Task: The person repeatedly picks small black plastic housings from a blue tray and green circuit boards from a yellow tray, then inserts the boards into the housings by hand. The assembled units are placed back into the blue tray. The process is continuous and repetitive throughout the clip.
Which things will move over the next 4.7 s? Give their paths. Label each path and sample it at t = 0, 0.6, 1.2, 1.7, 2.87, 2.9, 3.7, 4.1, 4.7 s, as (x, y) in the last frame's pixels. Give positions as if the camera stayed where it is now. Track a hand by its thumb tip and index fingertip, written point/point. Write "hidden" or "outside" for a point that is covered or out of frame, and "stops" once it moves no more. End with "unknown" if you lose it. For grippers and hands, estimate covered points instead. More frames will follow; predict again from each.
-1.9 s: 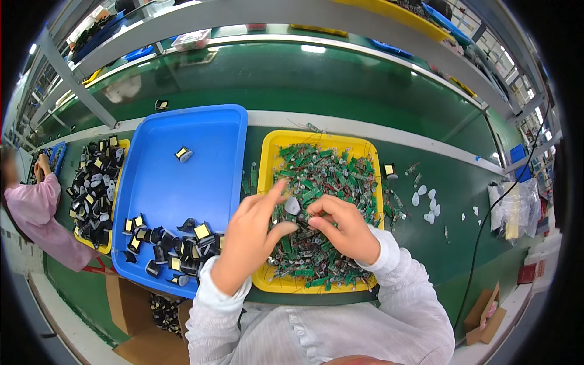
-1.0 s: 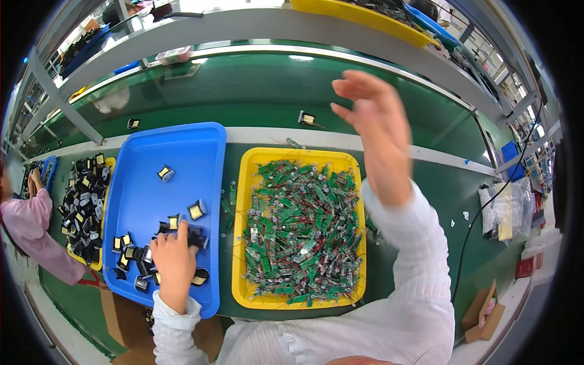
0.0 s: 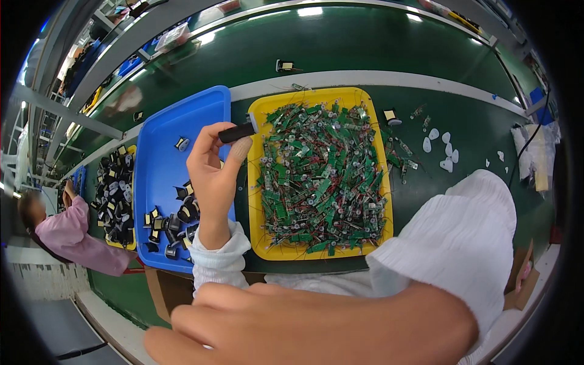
black plastic housing with grey cap: (237, 132) (262, 156) (278, 164) (277, 170) (251, 154) (251, 154) (277, 160) stops
green circuit board with wires: hidden hidden hidden (293, 176) (300, 164) (300, 164) (296, 174) stops
left hand: (248, 142)/(237, 127) (269, 167)/(256, 147) (285, 180)/(270, 158) (288, 181)/(277, 165) (275, 179)/(250, 159) (273, 178)/(247, 158) (290, 186)/(273, 168) (290, 183)/(274, 165) (289, 180)/(274, 167)
right hand: outside (358, 146)/(352, 130) (327, 187)/(327, 178) (293, 191)/(297, 177) (296, 173)/(301, 161) (296, 173)/(302, 161) (293, 182)/(305, 174) (294, 178)/(305, 170) (291, 184)/(300, 174)

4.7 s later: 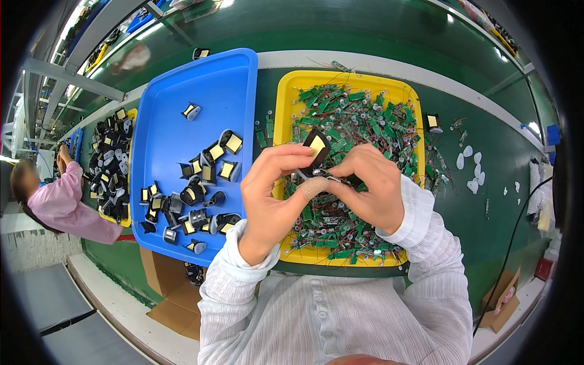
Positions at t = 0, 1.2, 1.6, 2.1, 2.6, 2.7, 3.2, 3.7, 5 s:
black plastic housing with grey cap: (314, 152) (325, 159) (324, 165) (304, 164) (312, 173) (314, 174) (315, 175) (316, 177) (318, 165)
left hand: (324, 181)/(308, 163) (320, 187)/(315, 164) (314, 188)/(312, 171) (316, 185)/(301, 153) (307, 177)/(313, 149) (307, 178)/(313, 151) (304, 174)/(315, 153) (309, 175)/(317, 154) (319, 182)/(318, 140)
right hand: (325, 186)/(337, 177) (326, 192)/(335, 178) (323, 197)/(329, 182) (331, 190)/(325, 176) (338, 178)/(341, 179) (335, 177)/(340, 181) (334, 178)/(342, 187) (335, 184)/(344, 192) (329, 184)/(339, 179)

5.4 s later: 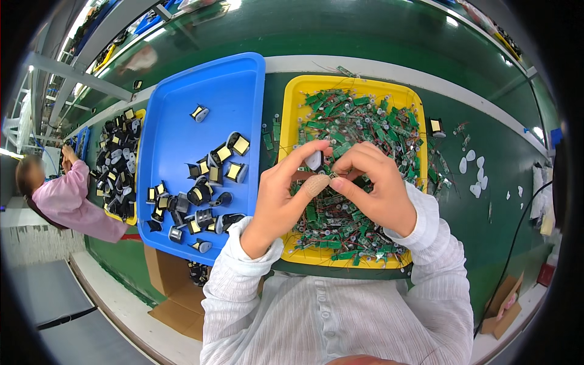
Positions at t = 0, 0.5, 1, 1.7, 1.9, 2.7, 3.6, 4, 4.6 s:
black plastic housing with grey cap: (318, 164) (332, 73) (356, 51) (346, 40) stops
black plastic housing with grey cap: (239, 144) (236, 132) (233, 121) (283, 139) (294, 143) (334, 163) (330, 171) (333, 169) (334, 163)
green circuit board with wires: hidden hidden hidden hidden hidden hidden (335, 184) (345, 184) (353, 187)
left hand: (326, 182)/(324, 144) (243, 144)/(235, 138) (243, 138)/(233, 129) (292, 154)/(275, 140) (298, 162)/(286, 146) (323, 181)/(318, 161) (321, 190)/(315, 169) (323, 193)/(318, 170) (337, 198)/(328, 174)
right hand: (336, 181)/(342, 176) (380, 95)/(382, 87) (378, 57)/(372, 49) (349, 119)/(354, 111) (350, 127)/(355, 114) (331, 177)/(340, 170) (332, 190)/(339, 181) (343, 190)/(349, 182) (345, 190)/(354, 185)

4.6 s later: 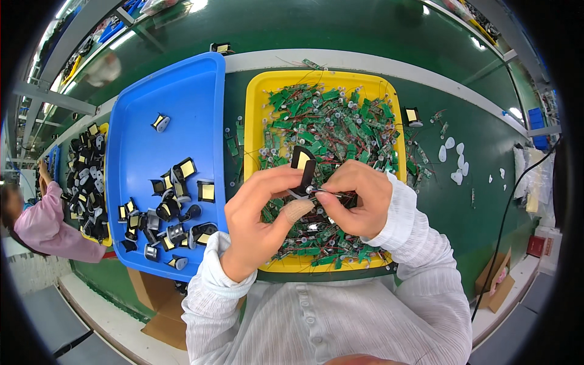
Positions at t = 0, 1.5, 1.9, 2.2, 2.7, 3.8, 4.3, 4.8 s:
black plastic housing with grey cap: (302, 172) (315, 177) (307, 180) (308, 181) (300, 176) (297, 192) stops
green circuit board with wires: (327, 192) (305, 201) (307, 207) (303, 202) (288, 197) (307, 190) stops
left hand: (310, 205)/(298, 179) (300, 199)/(293, 185) (282, 195)/(277, 187) (280, 196)/(277, 185) (277, 194)/(272, 185) (284, 189)/(290, 167) (282, 182)/(294, 166) (284, 184)/(292, 167)
right hand: (319, 195)/(327, 189) (313, 205)/(320, 197) (296, 214)/(302, 201) (296, 208)/(300, 197) (295, 206)/(297, 195) (313, 194)/(313, 183) (314, 201)/(316, 189) (312, 202)/(318, 195)

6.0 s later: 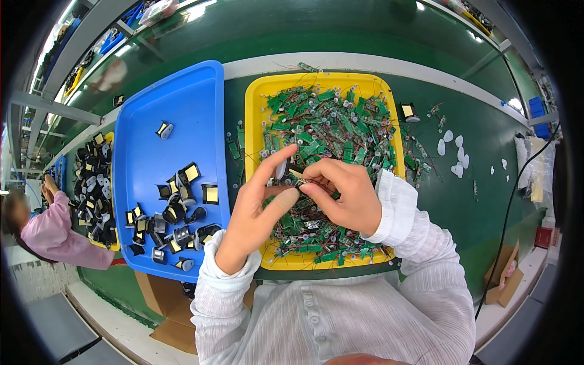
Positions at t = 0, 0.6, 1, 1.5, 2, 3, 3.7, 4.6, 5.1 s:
black plastic housing with grey cap: (289, 172) (270, 188) (301, 47) (302, 43) (146, 81) stops
green circuit board with wires: (300, 182) (312, 184) hidden hidden hidden hidden hidden hidden hidden
black plastic housing with grey cap: (190, 173) (190, 173) (193, 173) (187, 157) (244, 142) (279, 158) (283, 159) stops
green circuit board with wires: hidden hidden hidden hidden hidden (306, 164) (306, 170) (306, 182) (295, 178)
left hand: (292, 192)/(292, 151) (300, 195)/(298, 155) (198, 180)/(188, 172) (195, 161)/(185, 156) (246, 161)/(241, 145) (279, 181)/(277, 158) (290, 188)/(280, 166) stops
right hand: (304, 190)/(309, 181) (322, 191)/(319, 178) (354, 57)/(354, 50) (338, 54)/(334, 44) (314, 155)/(309, 140) (299, 176)/(300, 169) (300, 178)/(305, 169) (299, 188)/(302, 177) (300, 183)/(302, 177)

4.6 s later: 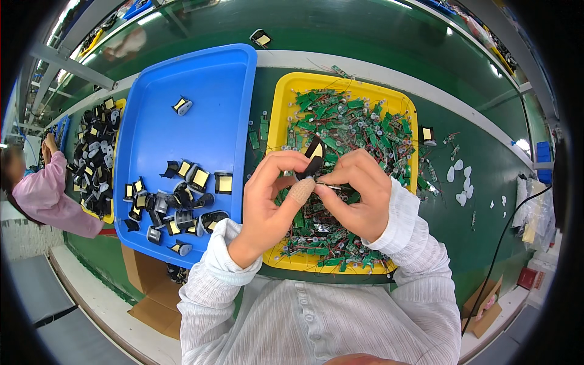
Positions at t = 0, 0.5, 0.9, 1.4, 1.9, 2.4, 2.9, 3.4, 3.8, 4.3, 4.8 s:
black plastic housing with grey cap: (312, 158) (313, 160) (310, 162) (317, 164) (306, 160) (299, 180) (306, 184) (305, 183) (301, 183) (304, 169) (307, 164)
green circuit board with wires: (329, 186) (320, 180) (316, 186) (322, 181) (313, 181) (317, 184) (321, 185) (319, 183) (315, 182) stops
left hand: (309, 185)/(305, 167) (309, 187)/(305, 168) (305, 190)/(300, 171) (308, 188)/(309, 170) (303, 183)/(299, 164) (296, 182)/(297, 151) (307, 181)/(307, 166) (304, 178)/(302, 165) (308, 185)/(300, 168) (317, 183)/(311, 137) (315, 189)/(315, 140)
right hand: (320, 191)/(327, 181) (323, 186)/(327, 181) (315, 195)/(316, 186) (322, 187)/(326, 183) (317, 191)/(314, 174) (322, 190)/(324, 175) (324, 187)/(326, 175) (323, 185)/(325, 174) (320, 189)/(319, 179) (315, 192)/(323, 187) (320, 188)/(324, 181)

